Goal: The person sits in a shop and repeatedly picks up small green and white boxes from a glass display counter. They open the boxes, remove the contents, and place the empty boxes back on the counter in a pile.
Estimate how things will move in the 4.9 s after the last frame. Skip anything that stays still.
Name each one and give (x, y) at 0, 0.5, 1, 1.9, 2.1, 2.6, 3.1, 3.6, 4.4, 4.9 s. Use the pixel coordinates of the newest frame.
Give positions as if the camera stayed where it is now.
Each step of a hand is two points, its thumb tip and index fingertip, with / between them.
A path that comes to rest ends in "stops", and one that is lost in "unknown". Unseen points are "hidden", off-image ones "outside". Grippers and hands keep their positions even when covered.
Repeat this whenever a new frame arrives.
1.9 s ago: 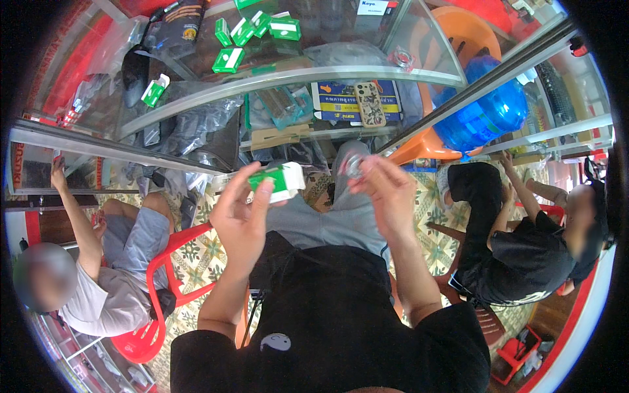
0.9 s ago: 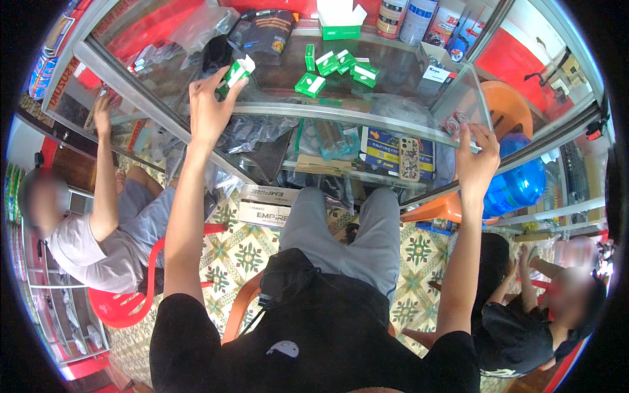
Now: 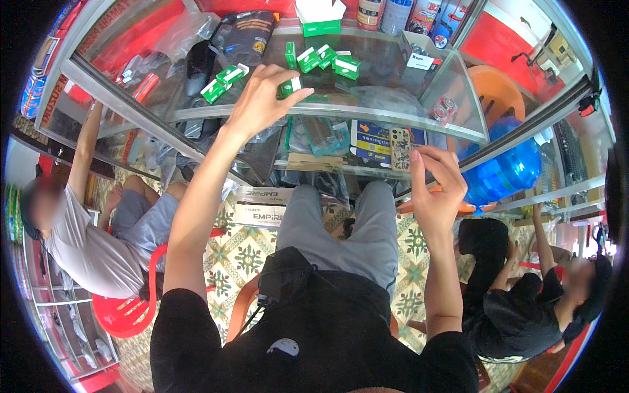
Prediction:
small green and white box: (289, 87) (347, 180) (356, 177) (352, 201) (352, 203) (353, 204) (352, 205) (353, 201) (352, 202) (347, 198)
left hand: (306, 93)/(297, 75) (359, 159)/(364, 157) (344, 186)/(357, 162) (352, 212)/(361, 183) (351, 213)/(362, 185) (353, 214)/(362, 186) (350, 216)/(361, 186) (350, 212)/(361, 184) (350, 220)/(354, 183) (349, 217)/(349, 181)
right hand: (414, 156)/(415, 155) (346, 196)/(351, 159) (369, 184)/(368, 165) (374, 210)/(372, 199) (374, 214)/(372, 200) (372, 216)/(370, 202) (370, 214)/(370, 203) (372, 208)/(367, 193) (374, 203)/(368, 185) (372, 208)/(368, 198)

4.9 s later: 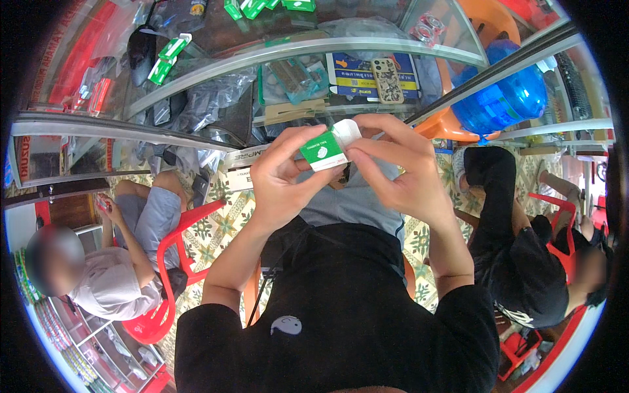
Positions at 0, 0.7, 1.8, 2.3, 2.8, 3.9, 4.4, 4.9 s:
small green and white box: (325, 149) (336, 160) (265, 108) (215, 64) (195, 49) stops
small green and white box: (232, 9) (232, 9) (232, 9) (232, 9) (232, 9) (289, 92) (338, 120) (323, 122)
bearing in clear and red wrapper: hidden hidden (430, 62) (412, 10) (409, 4) stops
left hand: (335, 169)/(326, 127) (336, 177)/(346, 131) (273, 124)/(255, 89) (222, 78)/(209, 60) (202, 57)/(192, 43) (253, 89)/(294, 69) (321, 149)/(336, 108) (309, 130)/(310, 93)
right hand: (359, 156)/(352, 144) (347, 164)/(335, 148) (442, 69)/(440, 60) (426, 10)/(428, 8) (418, 21)/(419, 16) (349, 117)/(347, 71) (326, 138)/(328, 100) (351, 136)/(338, 112)

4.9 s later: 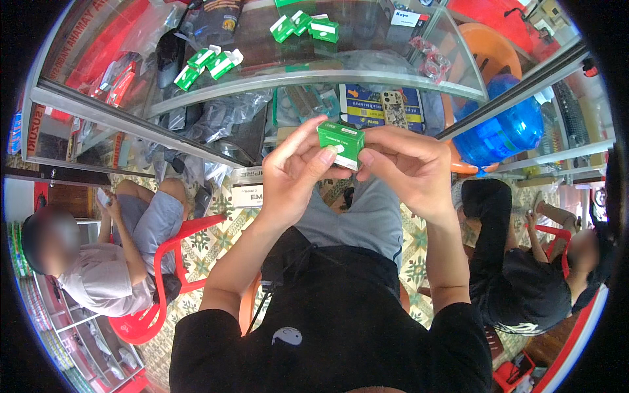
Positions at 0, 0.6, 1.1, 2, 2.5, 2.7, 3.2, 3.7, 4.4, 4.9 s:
small green and white box: (340, 145) (342, 157) (338, 155) (349, 170) (344, 163) (348, 166) (349, 171) (302, 141) (213, 46) (215, 50)
bearing in clear and red wrapper: hidden hidden hidden hidden (363, 163) (377, 142) (410, 95) (434, 58) (419, 47) (419, 47)
left hand: (327, 151)/(329, 118) (339, 171)/(333, 133) (344, 179)/(329, 136) (319, 155)/(348, 161) (316, 155)/(343, 155) (325, 162)/(344, 159) (326, 169)/(344, 164) (286, 147)/(297, 132) (215, 55)/(205, 41) (290, 41)/(279, 13)
right hand: (365, 159)/(355, 137) (363, 162)/(358, 138) (364, 159)/(355, 137) (374, 159)/(358, 144) (377, 170)/(375, 160) (376, 172)/(371, 163) (373, 172)/(368, 163) (433, 58)/(435, 50) (412, 91)/(413, 86) (387, 121)/(393, 120)

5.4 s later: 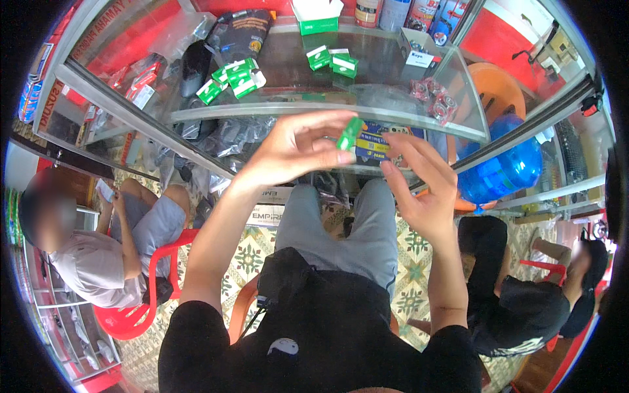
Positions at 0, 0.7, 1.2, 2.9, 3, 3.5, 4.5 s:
small green and white box: (349, 135) (351, 196) (355, 198) (351, 205) (351, 205) (345, 203) (305, 147)
left hand: (346, 159)/(354, 115) (343, 208)/(359, 174) (344, 203)/(357, 184) (347, 218)/(358, 190) (347, 219)/(359, 192) (339, 214)/(355, 186) (300, 164)/(293, 131)
right hand: (387, 168)/(388, 143) (376, 193)/(369, 179) (372, 209)/(367, 191) (362, 210)/(355, 199) (362, 211)/(355, 201) (355, 209)/(348, 194) (439, 100)/(440, 95)

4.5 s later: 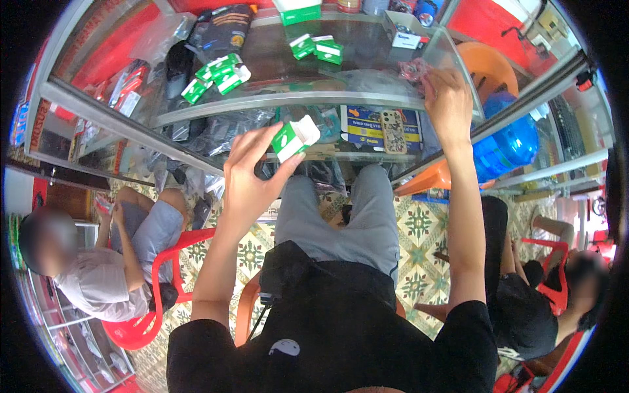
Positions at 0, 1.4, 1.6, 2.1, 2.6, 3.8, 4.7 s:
small green and white box: (293, 139) (258, 51) stops
small green and white box: (302, 46) (309, 72) (329, 122) (342, 163) (338, 178) (350, 192) (335, 190)
left hand: (290, 157)/(279, 124) (312, 92)/(307, 62) (332, 146)/(327, 102) (337, 178)/(343, 148) (343, 194)/(340, 164) (347, 197)/(358, 181) (319, 187)/(332, 179)
right hand: (428, 81)/(428, 75) (397, 143)/(398, 131) (374, 143)/(373, 130) (360, 171)/(354, 153) (361, 180)/(355, 163) (371, 194)/(366, 183) (372, 189)/(370, 180)

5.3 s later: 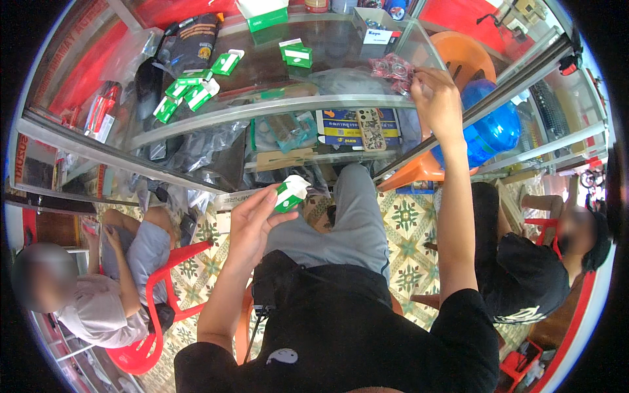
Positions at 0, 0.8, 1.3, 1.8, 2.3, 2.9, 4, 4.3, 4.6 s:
small green and white box: (290, 194) (222, 84) stops
small green and white box: (298, 57) (298, 57) (298, 59) (319, 124) (334, 178) (338, 208) (336, 214) (333, 212) (333, 208)
left hand: (270, 194)/(281, 184) (226, 93)/(223, 79) (297, 67)/(298, 40) (312, 117)/(320, 102) (325, 188)/(337, 146) (327, 198)/(346, 213) (326, 197)/(342, 213) (320, 197)/(338, 215) (316, 185)/(341, 204)
right hand: (419, 79)/(420, 73) (413, 139)/(411, 130) (400, 156)/(397, 146) (381, 159)/(378, 145) (353, 179)/(346, 154) (357, 208)/(349, 193) (358, 209)/(349, 197) (349, 213)/(342, 194) (355, 197)/(347, 186)

